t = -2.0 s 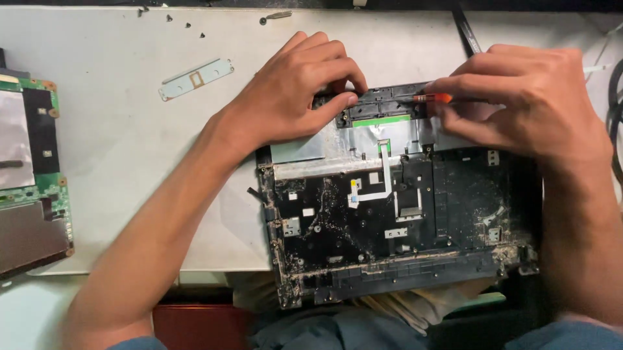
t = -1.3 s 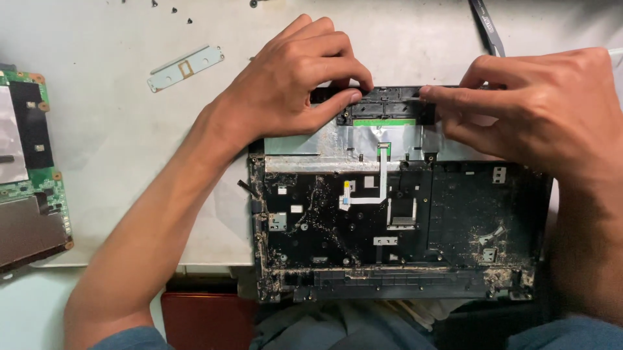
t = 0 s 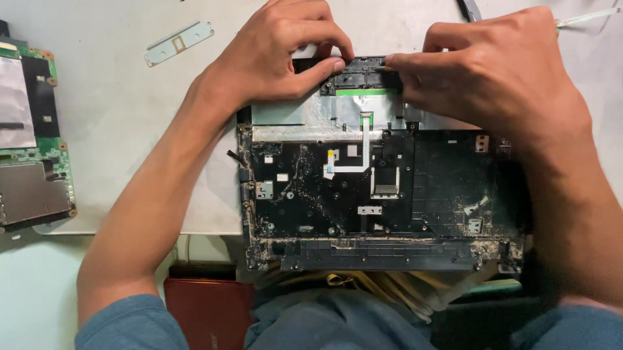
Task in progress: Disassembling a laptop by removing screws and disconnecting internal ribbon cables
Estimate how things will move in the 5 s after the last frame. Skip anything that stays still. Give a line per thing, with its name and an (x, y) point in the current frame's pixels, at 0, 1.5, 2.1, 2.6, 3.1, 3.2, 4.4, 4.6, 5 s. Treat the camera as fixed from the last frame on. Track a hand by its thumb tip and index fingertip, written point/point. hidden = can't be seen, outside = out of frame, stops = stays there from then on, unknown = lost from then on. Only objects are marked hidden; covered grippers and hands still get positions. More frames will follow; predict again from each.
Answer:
orange and black screwdriver: (414, 72) (436, 70) (425, 74) (429, 73) (425, 74) (423, 73) (405, 79) (406, 81) (397, 80)
right hand: (403, 71)/(394, 64) (421, 68)/(424, 55) (416, 72)/(414, 60) (411, 79)/(414, 62) (411, 64)/(405, 64) (407, 64)/(401, 65) (375, 84)/(374, 64) (376, 81)/(373, 64) (368, 82)/(363, 65)

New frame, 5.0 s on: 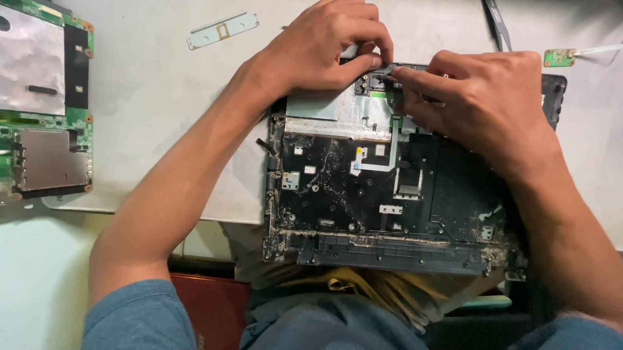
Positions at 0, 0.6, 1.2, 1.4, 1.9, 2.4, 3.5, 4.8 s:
orange and black screwdriver: (426, 89) (443, 70) (436, 71) (429, 73) (438, 71) (438, 70) (426, 69) (418, 92)
right hand: (398, 89)/(396, 72) (405, 75)/(402, 74) (401, 79)/(397, 73) (400, 75)/(392, 73) (401, 76)/(396, 75) (399, 78)/(399, 74) (397, 64)/(386, 70) (409, 81)/(399, 81)

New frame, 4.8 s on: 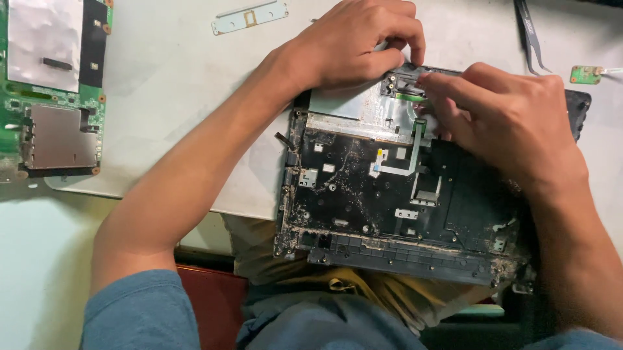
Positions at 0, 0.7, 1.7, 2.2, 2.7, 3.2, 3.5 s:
orange and black screwdriver: (443, 97) (406, 121) (401, 125) (398, 122) (396, 117) (392, 119) (406, 117)
right hand: (435, 86)/(425, 84) (409, 116)/(410, 88) (408, 124)/(406, 91) (406, 122)/(408, 89) (407, 114)/(406, 81) (401, 119)/(404, 87) (413, 110)/(411, 76)

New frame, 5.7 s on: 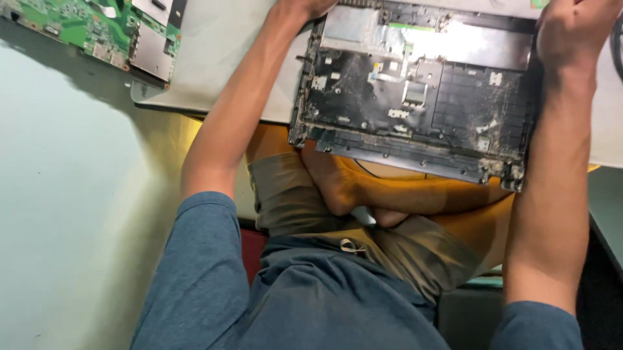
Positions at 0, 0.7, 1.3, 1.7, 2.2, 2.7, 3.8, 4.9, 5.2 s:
black laptop palmrest chassis: hidden hidden (406, 92) (360, 114) (353, 118) (350, 121) (335, 112) stops
orange and black screwdriver: hidden hidden hidden hidden (515, 4) (522, 47) (426, 72) (429, 81) (428, 78)

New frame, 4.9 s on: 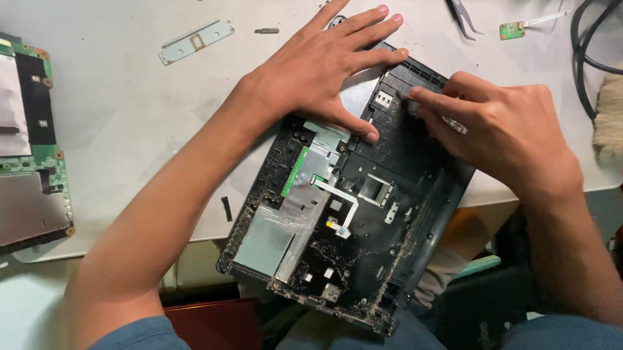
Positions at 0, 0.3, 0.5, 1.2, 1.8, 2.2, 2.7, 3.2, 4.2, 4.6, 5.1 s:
orange and black screwdriver: (446, 118) (445, 116) (443, 118) (452, 115) (447, 112) (447, 111) (463, 107) (468, 100) (461, 67) (462, 69) (446, 101)
right hand: (427, 108)/(413, 93) (419, 104)/(409, 87) (419, 108)/(406, 96) (423, 101)/(414, 88) (420, 99)/(412, 86) (420, 97)/(412, 84) (428, 98)/(422, 81) (434, 91)/(434, 83) (430, 92)/(415, 83) (425, 80)/(423, 82) (422, 92)/(409, 83)

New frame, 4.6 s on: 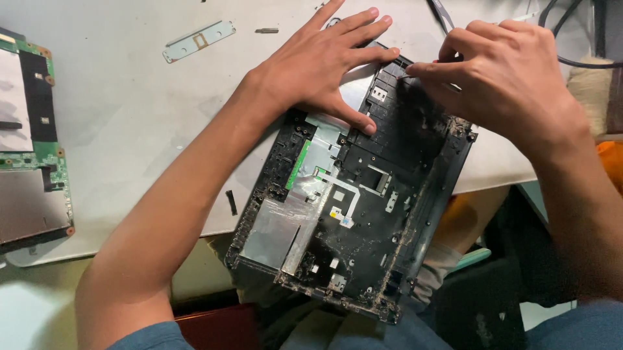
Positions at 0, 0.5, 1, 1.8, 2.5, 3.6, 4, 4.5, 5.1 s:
black laptop palmrest chassis: (350, 171) (350, 171) (348, 171) (348, 178) (330, 181) (370, 165) (373, 169) (370, 171) (365, 168)
orange and black screwdriver: (450, 64) (436, 94) (435, 101) (478, 85) (473, 130) (484, 127) (467, 134) stops
left hand: (371, 134)/(398, 52) (372, 134)/(399, 52) (372, 135)/(399, 52) (380, 123)/(421, 69) (402, 186)/(430, 106) (432, 180)/(460, 111) stops
right hand: (417, 76)/(415, 78) (413, 87)/(402, 79) (410, 86)/(405, 83) (461, 87)/(454, 74) (454, 133)/(452, 124) (464, 129)/(464, 133) (462, 126)/(467, 136) (467, 131)/(475, 145) (470, 135)/(476, 149)

